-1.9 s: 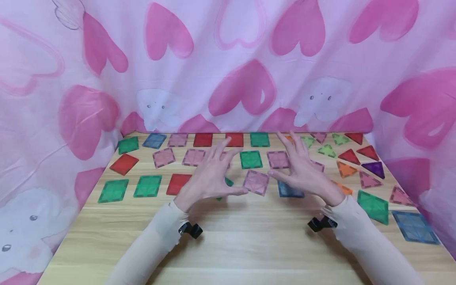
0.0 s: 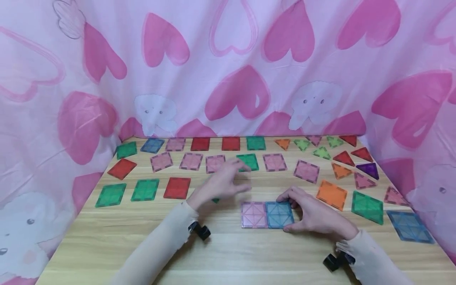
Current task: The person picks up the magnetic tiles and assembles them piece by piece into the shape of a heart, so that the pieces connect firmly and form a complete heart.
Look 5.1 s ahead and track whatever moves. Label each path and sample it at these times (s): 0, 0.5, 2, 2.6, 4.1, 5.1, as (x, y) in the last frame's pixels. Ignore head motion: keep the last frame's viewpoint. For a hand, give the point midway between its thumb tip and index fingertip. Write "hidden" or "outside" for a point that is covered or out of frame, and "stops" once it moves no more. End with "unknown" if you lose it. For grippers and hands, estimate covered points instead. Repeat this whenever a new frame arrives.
green square magnetic tile: (248, 162) (247, 166) (250, 186) stops
orange square magnetic tile: (332, 195) (332, 195) (332, 195) (332, 195) (331, 194) (291, 183)
left hand: (252, 183) (244, 174) (248, 198) (248, 195) stops
right hand: (281, 217) (281, 214) (279, 206) (282, 180) (330, 196) (294, 182)

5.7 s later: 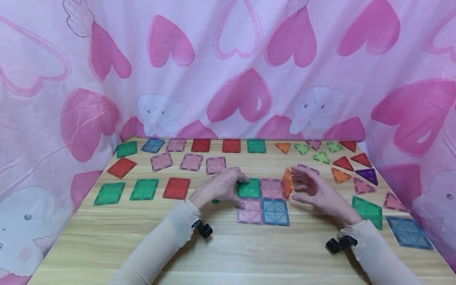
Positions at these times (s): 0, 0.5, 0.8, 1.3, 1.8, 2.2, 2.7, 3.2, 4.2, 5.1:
pink square magnetic tile: (309, 173) (305, 176) (309, 181) (319, 191) (304, 209) (294, 209) stops
left hand: (248, 195) (248, 195) (248, 196) (248, 196) (248, 195) (248, 195) (248, 195) (247, 194) (222, 169) (223, 177)
right hand: (295, 183) (309, 179) (312, 185) (316, 194) (306, 211) (296, 212) (295, 209) (293, 204) stops

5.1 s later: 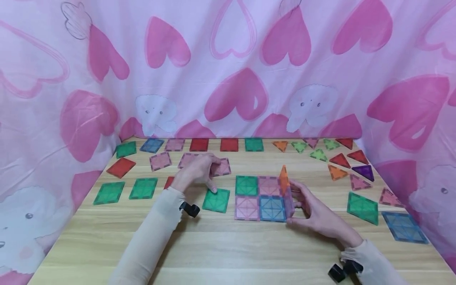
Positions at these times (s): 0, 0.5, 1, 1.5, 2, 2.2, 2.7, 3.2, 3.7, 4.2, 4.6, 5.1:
pink square magnetic tile: (221, 167) (230, 163) (238, 161) (255, 165) (271, 170) stops
green square magnetic tile: (216, 200) (216, 200) (216, 200) (216, 200) (216, 200) (216, 200) (216, 200) (218, 198) (220, 192) (229, 167) (247, 166) (249, 167)
left hand: (221, 176) (227, 167) (239, 165) (254, 171) (268, 175) (267, 174) (248, 172) (218, 201) (218, 196) (223, 176) (240, 174) (242, 174)

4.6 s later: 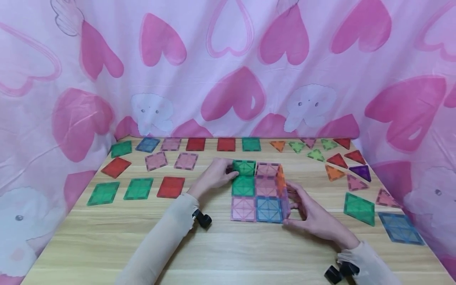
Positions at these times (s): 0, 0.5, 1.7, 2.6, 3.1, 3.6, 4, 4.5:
green square magnetic tile: (252, 144) (252, 144) (252, 144) (240, 159) (225, 150) (224, 178) (231, 180) (231, 182)
left hand: (237, 174) (239, 174) (240, 158) (236, 162) (229, 144) (225, 176) (233, 178) (225, 155)

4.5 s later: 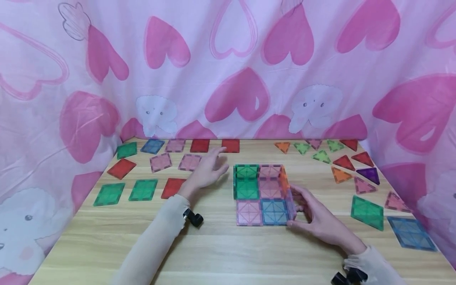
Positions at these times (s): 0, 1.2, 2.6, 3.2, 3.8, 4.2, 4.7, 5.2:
pink square magnetic tile: (249, 213) (249, 213) (249, 213) (247, 210) (244, 200) stops
blue square magnetic tile: (274, 212) (274, 212) (274, 212) (272, 209) (268, 200) stops
green square magnetic tile: (247, 189) (247, 189) (247, 189) (245, 187) (242, 179) stops
pink square magnetic tile: (270, 188) (270, 188) (270, 188) (268, 187) (264, 179) stops
orange square magnetic tile: (284, 180) (284, 180) (284, 180) (282, 178) (277, 171) stops
pink square magnetic tile: (291, 206) (291, 206) (293, 204) (288, 202) (283, 193) stops
pink square magnetic tile: (270, 172) (270, 172) (270, 172) (269, 169) (264, 162) stops
green square magnetic tile: (247, 172) (247, 172) (247, 172) (246, 170) (242, 162) stops
green square magnetic tile: (235, 182) (235, 182) (235, 182) (233, 178) (230, 171) stops
red square magnetic tile: (230, 146) (226, 170) (227, 214) (233, 204) (230, 195) stops
green square magnetic tile: (367, 212) (367, 212) (367, 212) (367, 212) (367, 212) (367, 212) (365, 210) (338, 211)
left hand: (228, 157) (230, 170) (226, 213) (233, 201) (232, 192) stops
right hand: (288, 204) (289, 205) (289, 205) (285, 204) (290, 195) (351, 189) (364, 211) (336, 207)

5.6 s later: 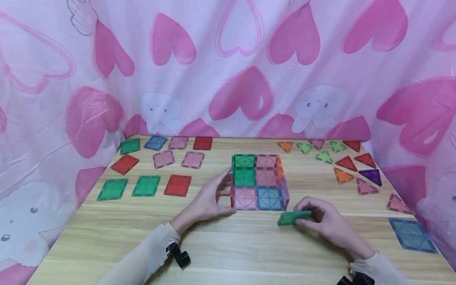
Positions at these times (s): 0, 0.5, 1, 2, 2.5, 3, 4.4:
green square magnetic tile: (295, 218) (278, 212) (276, 208) (274, 204) stops
blue square magnetic tile: (413, 235) (413, 235) (413, 235) (413, 235) (408, 232) (387, 229) (258, 221)
right hand: (299, 218) (288, 213) (289, 210) (375, 189) (423, 215) (392, 223) (273, 219)

